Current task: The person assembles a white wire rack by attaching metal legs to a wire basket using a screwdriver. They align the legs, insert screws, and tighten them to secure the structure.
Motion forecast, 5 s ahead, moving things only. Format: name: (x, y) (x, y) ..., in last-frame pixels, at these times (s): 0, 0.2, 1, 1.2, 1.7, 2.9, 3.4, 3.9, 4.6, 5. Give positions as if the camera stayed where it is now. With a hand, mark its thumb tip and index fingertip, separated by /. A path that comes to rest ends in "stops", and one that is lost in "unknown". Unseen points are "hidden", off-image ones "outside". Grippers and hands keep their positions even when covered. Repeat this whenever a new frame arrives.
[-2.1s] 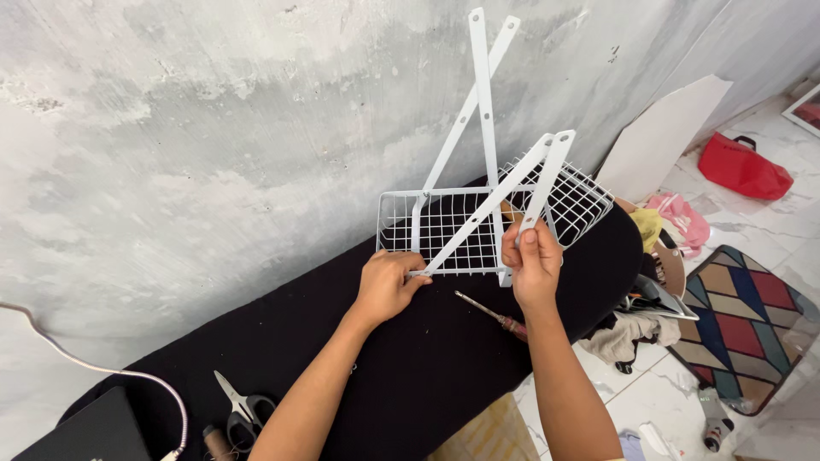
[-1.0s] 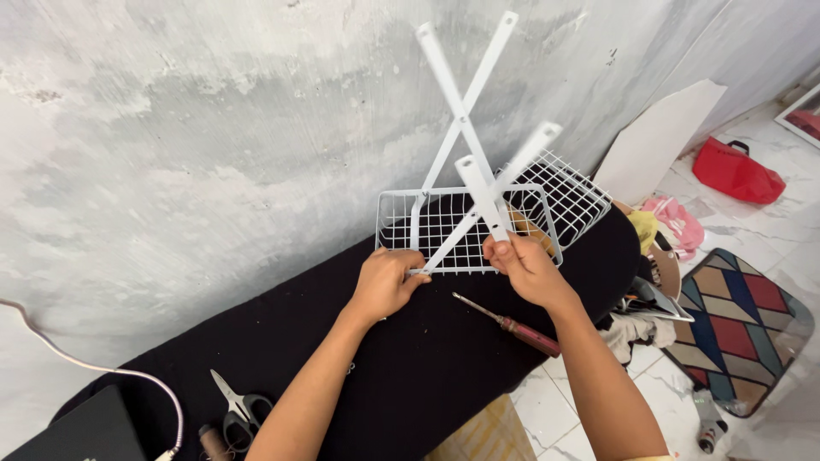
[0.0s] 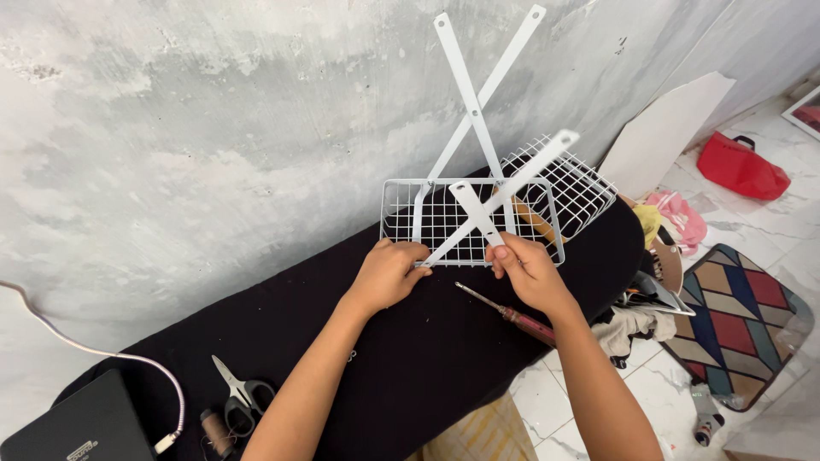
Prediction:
white wire basket with attached legs: (470, 223) (472, 222) (472, 224) (472, 224) (474, 223) (488, 232) stops
white crossed metal legs: (479, 215) (479, 217) (481, 204) (481, 211) (492, 196) (499, 142) (513, 171) (507, 174) stops
left hand: (430, 273)/(426, 265) (421, 275)/(429, 260) (425, 274)/(423, 252) (426, 276)/(424, 253) (438, 272)/(425, 258) (455, 261)/(446, 260) (463, 265)/(447, 264) (457, 267)/(446, 267) stops
right hand: (497, 246)/(491, 260) (496, 246)/(488, 257) (502, 265)/(507, 250) (496, 271)/(507, 250) (463, 295)/(466, 288) (445, 281)/(438, 286) (447, 280)/(441, 283) (448, 280)/(442, 285) (418, 336)/(415, 329) (402, 308)/(401, 307)

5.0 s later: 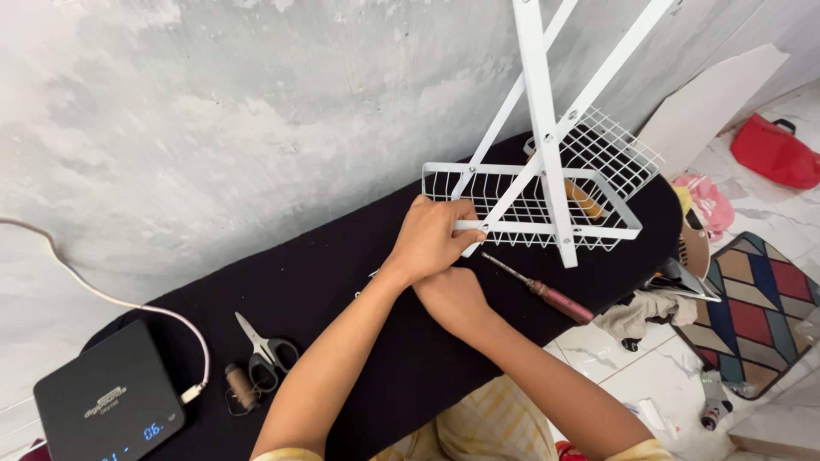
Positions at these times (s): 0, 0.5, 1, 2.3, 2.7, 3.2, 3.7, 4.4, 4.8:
white crossed metal legs: (548, 140) (550, 145) (556, 145) (559, 149) (560, 151) (556, 169) stops
small silver screw: hidden (488, 256) (490, 231) hidden hidden hidden hidden hidden hidden
small silver nut: hidden hidden hidden (355, 295) (368, 273) hidden hidden hidden hidden
left hand: (483, 237)/(471, 234) (485, 237)/(471, 235) (488, 236)/(474, 235) (351, 300)/(352, 287) (367, 270)/(362, 268) (487, 231)/(485, 228) (489, 233)/(486, 232) (496, 232)/(482, 238) (493, 235)/(492, 234)
right hand: (423, 279)/(423, 278) (486, 269)/(489, 265) (493, 233)/(498, 235) (489, 232)/(489, 236) (493, 234)/(494, 235) (495, 244)/(494, 249) stops

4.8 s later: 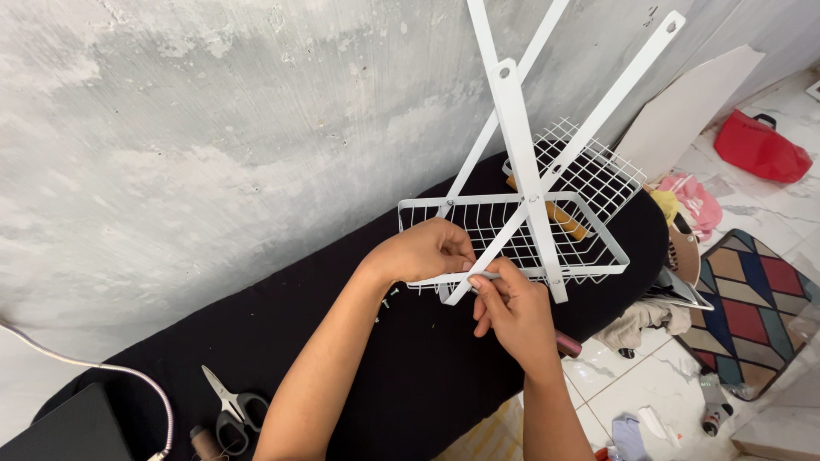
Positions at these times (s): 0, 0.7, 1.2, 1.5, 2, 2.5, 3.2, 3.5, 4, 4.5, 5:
left hand: (470, 268)/(469, 266) (470, 267)/(472, 265) (469, 265)/(466, 263) (469, 268)/(461, 267) (468, 263)/(457, 271) (470, 266)/(465, 265) (473, 266)/(453, 270) (477, 261)/(458, 267) (468, 268)/(462, 265) (455, 260)/(473, 245) (465, 243)/(478, 218)

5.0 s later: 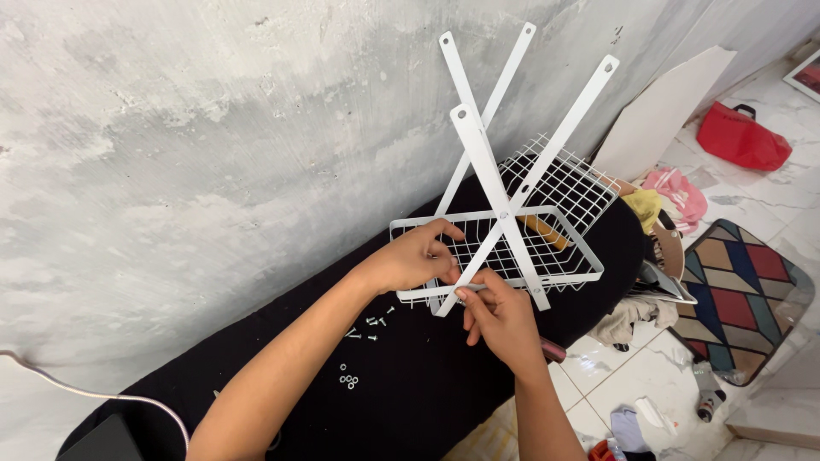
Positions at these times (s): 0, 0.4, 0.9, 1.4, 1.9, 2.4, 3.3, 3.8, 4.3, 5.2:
red-handled screwdriver: (552, 350) (552, 350) (552, 350) (552, 350) (552, 350) (508, 329) (531, 360) (530, 367) stops
left hand: (452, 262)/(463, 236) (460, 269)/(452, 225) (475, 249)/(451, 226) (475, 243)/(458, 219) (453, 296)/(451, 289) (453, 297)/(451, 289) (457, 302)/(458, 294) stops
right hand: (458, 290)/(457, 290) (458, 291)/(458, 292) (459, 290)/(461, 295) (459, 289)/(459, 292) (458, 289)/(459, 294) (505, 341)/(513, 322) (559, 391)/(565, 367) (555, 392)/(559, 370) (537, 407)/(543, 397) (549, 400)/(567, 388)

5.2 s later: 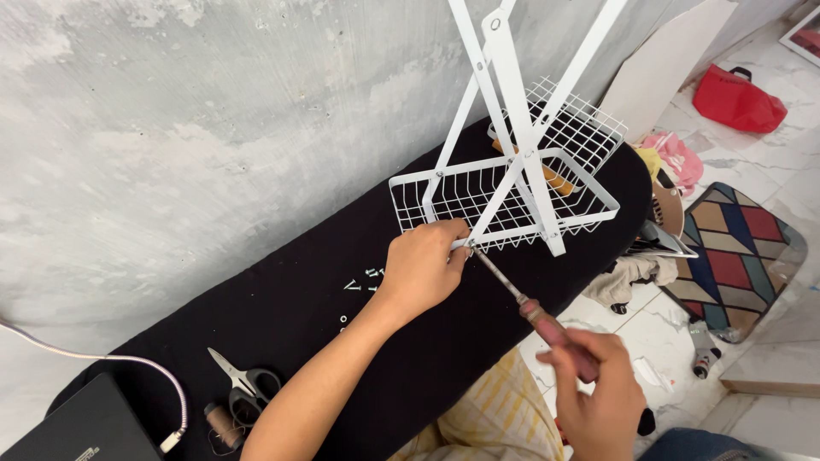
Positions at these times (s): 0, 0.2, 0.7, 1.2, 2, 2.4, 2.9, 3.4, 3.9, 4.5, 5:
red-handled screwdriver: (532, 310) (533, 309) (537, 314) (537, 310) (545, 299) (536, 308) (542, 302) (538, 311) (537, 309) (545, 306) (552, 307)
right hand: (558, 343)/(576, 329) (562, 341)/(585, 319) (570, 343)/(583, 333) (560, 339)/(579, 331) (566, 338)/(589, 315) (550, 343)/(569, 319) (556, 336)/(584, 332) (566, 358)/(570, 345) (555, 357)/(572, 341) (569, 348)/(583, 332) (575, 346)/(600, 321)

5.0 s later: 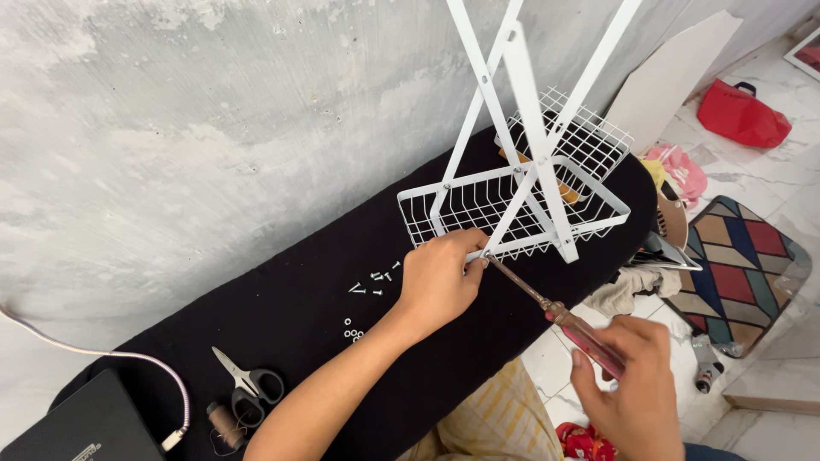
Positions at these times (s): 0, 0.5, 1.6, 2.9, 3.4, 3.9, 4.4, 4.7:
white crossed metal legs: (541, 159) (543, 161) (547, 170) (556, 166) (546, 181) (552, 181) (563, 177) (559, 188)
red-handled screwdriver: (556, 312) (555, 310) (554, 315) (547, 318) (544, 321) (539, 324) (535, 323) (531, 324)
right hand: (578, 351)/(604, 327) (581, 350)/(603, 327) (590, 338)/(598, 329) (561, 354)/(580, 338) (558, 359)/(579, 330) (555, 354)/(558, 331) (568, 343)/(541, 325) (536, 354)/(544, 329)

